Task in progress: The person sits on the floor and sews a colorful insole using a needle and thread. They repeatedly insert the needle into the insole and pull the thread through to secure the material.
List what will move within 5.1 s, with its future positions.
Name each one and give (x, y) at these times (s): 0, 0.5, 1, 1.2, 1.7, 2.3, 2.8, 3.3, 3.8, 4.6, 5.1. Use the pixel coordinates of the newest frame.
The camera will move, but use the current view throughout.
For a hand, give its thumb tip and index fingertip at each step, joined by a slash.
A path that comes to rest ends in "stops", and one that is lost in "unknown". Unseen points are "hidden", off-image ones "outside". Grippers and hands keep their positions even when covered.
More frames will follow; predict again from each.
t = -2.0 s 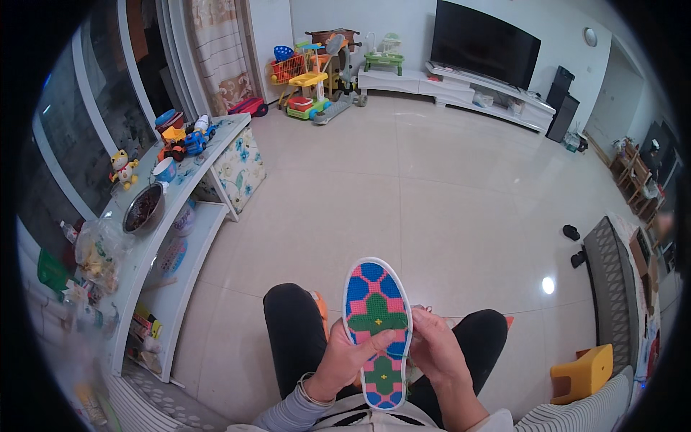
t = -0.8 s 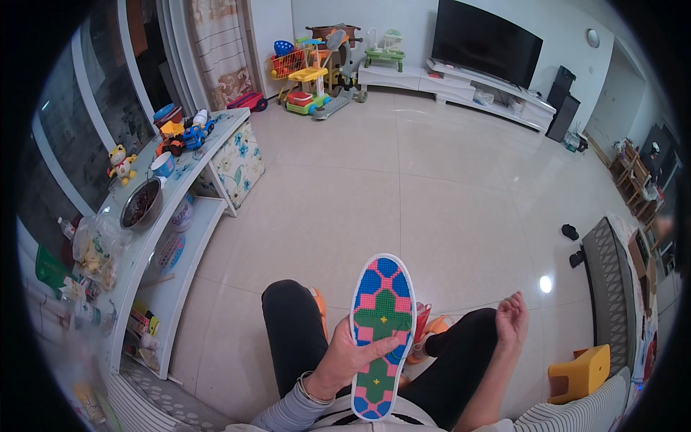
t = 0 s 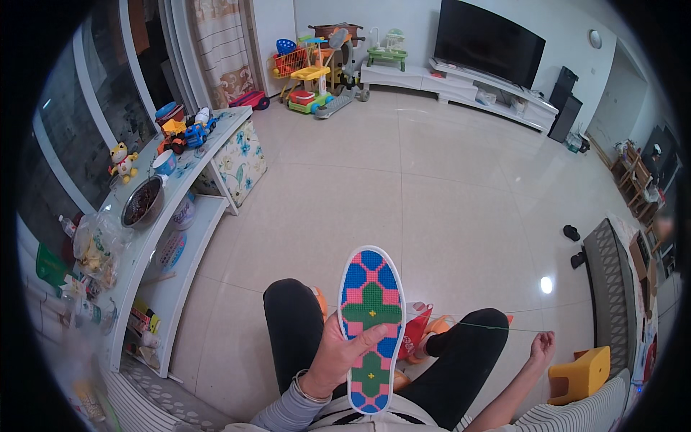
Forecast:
colorful embroidered insole: (371, 328) (383, 334) (385, 335) (386, 335) (386, 337) (385, 337) (381, 334) (361, 325) (338, 313) (335, 312) (365, 329)
needle with green thread: (543, 333) hidden hidden hidden hidden hidden (401, 316) (422, 333) (576, 334) (600, 334) (420, 325)
left hand: (381, 329)/(380, 308) (391, 330)/(390, 314) (394, 329)/(393, 313) (394, 329)/(393, 314) (395, 331)/(393, 317) (395, 330)/(392, 317) (392, 330)/(387, 314) (373, 319)/(364, 305) (345, 302)/(338, 292) (342, 302)/(334, 290) (375, 323)/(369, 307)
right hand: (551, 330)/(553, 329) (425, 316)/(419, 312) (414, 310)/(403, 306) (414, 310)/(403, 307) (414, 312)/(403, 308) (413, 315)/(402, 311) (402, 330)/(407, 315) (447, 335)/(452, 332) (604, 337)/(601, 330) (613, 338)/(615, 330) (433, 335)/(429, 325)

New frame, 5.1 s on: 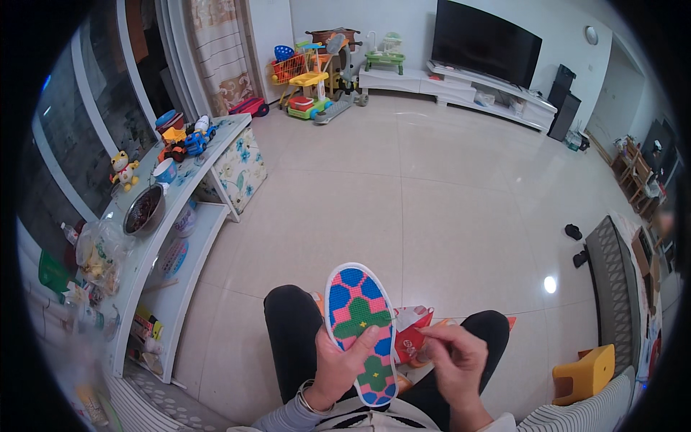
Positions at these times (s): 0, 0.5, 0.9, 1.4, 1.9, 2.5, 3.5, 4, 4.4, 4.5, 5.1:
colorful embroidered insole: (363, 334) (367, 337) (371, 330) (374, 328) (382, 329) (378, 334) (390, 344) (390, 336) (391, 342) stops
needle with green thread: (418, 329) (392, 326) (393, 327) (399, 331) (397, 322) hidden hidden hidden hidden (432, 310) (520, 315)
left hand: (373, 328)/(367, 312) (377, 333)/(373, 317) (381, 333)/(373, 322) (383, 329)/(373, 321) (386, 322)/(387, 313) (384, 324)/(387, 313) (400, 345)/(400, 325) (399, 341)/(400, 322) (399, 346)/(402, 323) stops
right hand: (431, 339)/(427, 330) (402, 337)/(402, 329) (401, 336)/(403, 333) (399, 334)/(405, 335) (397, 330)/(403, 325) (386, 354)/(385, 336) (420, 319)/(401, 313) (418, 315)/(407, 314) (437, 297)/(439, 299) (448, 294)/(450, 294) (539, 305)/(539, 304)

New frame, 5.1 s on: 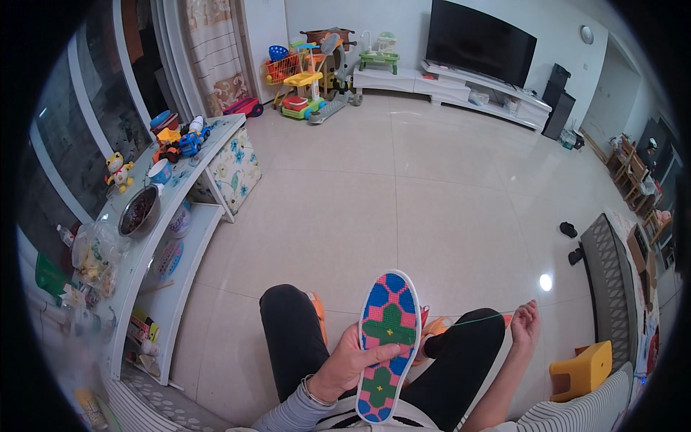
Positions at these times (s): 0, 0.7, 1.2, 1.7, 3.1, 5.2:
colorful embroidered insole: (388, 345) (375, 337) (369, 336) (376, 337) hidden (383, 342)
needle with green thread: (516, 312) (540, 327) (542, 332) (499, 309) hidden hidden
left hand: (396, 348)/(399, 322) (383, 340)/(384, 316) (375, 332)/(377, 312) (382, 333)/(382, 313) unknown
right hand: (535, 302)/(535, 301) (552, 325)/(552, 327) (552, 332)/(554, 330) (512, 307)/(508, 296) (409, 316)/(398, 313) (410, 317)/(399, 314)

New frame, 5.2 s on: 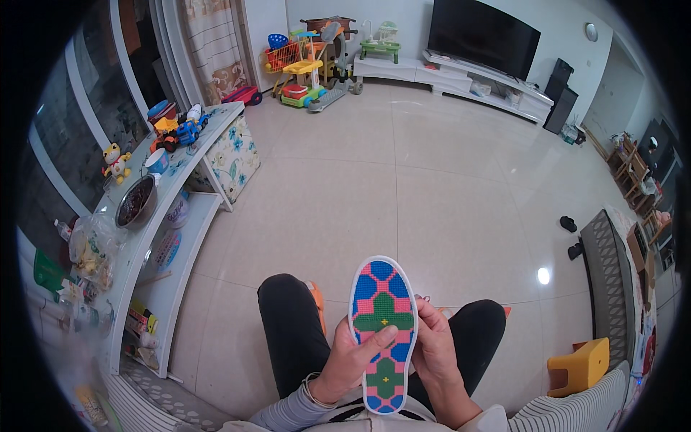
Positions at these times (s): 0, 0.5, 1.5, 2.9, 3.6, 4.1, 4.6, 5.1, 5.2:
colorful embroidered insole: (384, 335) (382, 336) (381, 336) (375, 328) (330, 308) (315, 301) (316, 302) (320, 304) (330, 308)
needle with green thread: hidden hidden hidden (393, 315) (570, 363) (598, 342) (593, 334) (593, 332) (587, 332)
left hand: (391, 328)/(391, 311) (389, 329)/(389, 311) (388, 329)/(389, 312) (385, 324)/(378, 309) (338, 301)/(328, 288) (319, 291)/(312, 280) (318, 292)/(309, 280) (324, 296)/(315, 283) (336, 302)/(323, 284)
right hand: (412, 310)/(401, 306) (412, 311)/(402, 310) (411, 314)/(400, 311) (399, 323)/(402, 317) (601, 353)/(597, 357) (622, 342)/(622, 342) (615, 334)/(616, 329) (615, 333)/(612, 327) (608, 329)/(608, 319)

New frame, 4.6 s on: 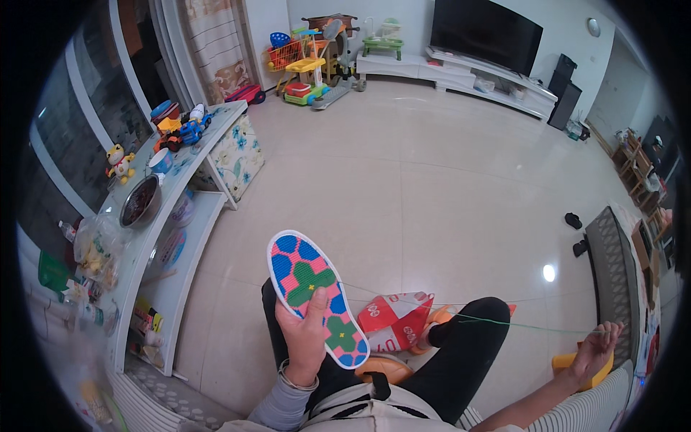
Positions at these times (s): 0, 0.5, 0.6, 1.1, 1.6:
colorful embroidered insole: (317, 299) (321, 302) (332, 305) (369, 324) hidden
needle with green thread: (597, 333) (597, 331) (591, 331) (431, 324) (394, 319)
left hand: (320, 289)/(311, 277) (326, 294)/(316, 281) (337, 299)/(325, 281) (378, 324)/(368, 302) unknown
right hand: (619, 333)/(620, 328) (619, 332)/(616, 326) (612, 328)/(612, 318) (449, 334)/(442, 324) (403, 333)/(403, 324)

